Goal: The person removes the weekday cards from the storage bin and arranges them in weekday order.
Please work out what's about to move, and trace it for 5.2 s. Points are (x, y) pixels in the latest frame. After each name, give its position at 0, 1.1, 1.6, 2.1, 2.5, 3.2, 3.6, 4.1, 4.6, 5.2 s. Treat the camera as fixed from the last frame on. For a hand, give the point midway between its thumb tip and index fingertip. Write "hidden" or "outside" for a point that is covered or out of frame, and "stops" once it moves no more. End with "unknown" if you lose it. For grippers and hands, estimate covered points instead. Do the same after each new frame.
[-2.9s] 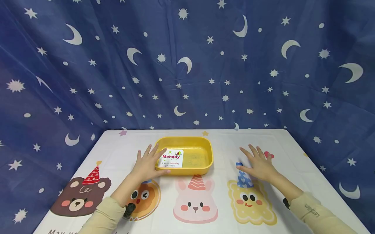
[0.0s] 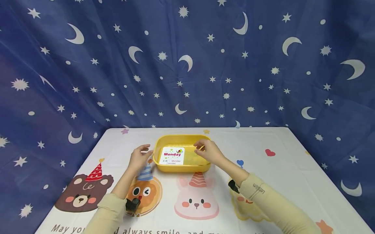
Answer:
white Monday card: (172, 156) (172, 156) (171, 155) (170, 155) (170, 154) (172, 154) (176, 152) (176, 151) (178, 149) (187, 149)
right hand: (194, 148) (181, 151) unknown

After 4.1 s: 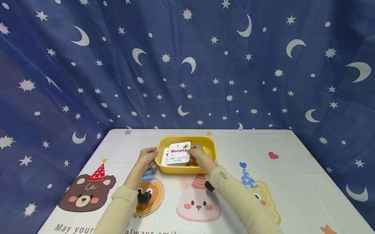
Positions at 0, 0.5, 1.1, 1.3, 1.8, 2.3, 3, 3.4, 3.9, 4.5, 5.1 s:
white Monday card: (179, 153) (181, 150) (190, 150) (194, 151) (201, 156) (214, 161) (232, 163) (236, 162) (235, 157) (232, 153) (229, 149)
right hand: (187, 150) (191, 148) (200, 147) (203, 148) (211, 153) (223, 157) (240, 161) (244, 160) (243, 156) (240, 152) (235, 148)

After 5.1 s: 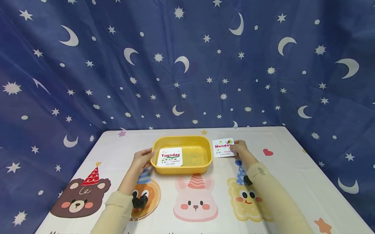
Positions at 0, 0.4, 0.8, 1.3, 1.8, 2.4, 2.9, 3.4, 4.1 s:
right hand: (231, 146) (231, 148) (231, 147) (230, 148) (234, 147) (234, 143) (227, 140) (218, 139) (202, 141)

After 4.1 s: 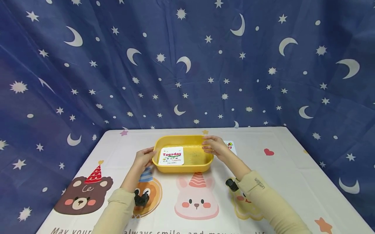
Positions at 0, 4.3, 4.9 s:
white Tuesday card: (171, 156) (174, 152) (177, 149)
right hand: (203, 140) (180, 153) (184, 149)

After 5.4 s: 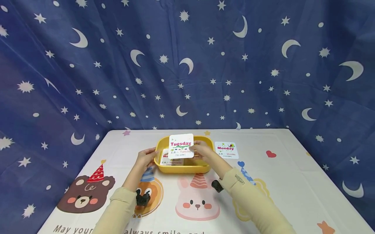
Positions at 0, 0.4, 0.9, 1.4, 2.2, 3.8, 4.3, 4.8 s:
white Tuesday card: (181, 146) (185, 147) (191, 150) (201, 152) (223, 159) (255, 152) (252, 148) (251, 149)
right hand: (188, 147) (192, 148) (199, 150) (209, 153) (230, 160) (263, 154) (258, 150) (257, 150)

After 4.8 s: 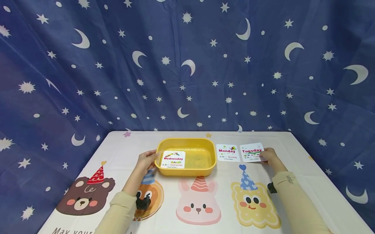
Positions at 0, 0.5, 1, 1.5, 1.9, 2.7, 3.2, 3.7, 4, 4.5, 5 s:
right hand: (259, 153) (258, 155) (258, 155) (261, 155) (264, 152) (244, 146) (228, 143) (212, 143) (203, 142) (191, 145) (187, 149)

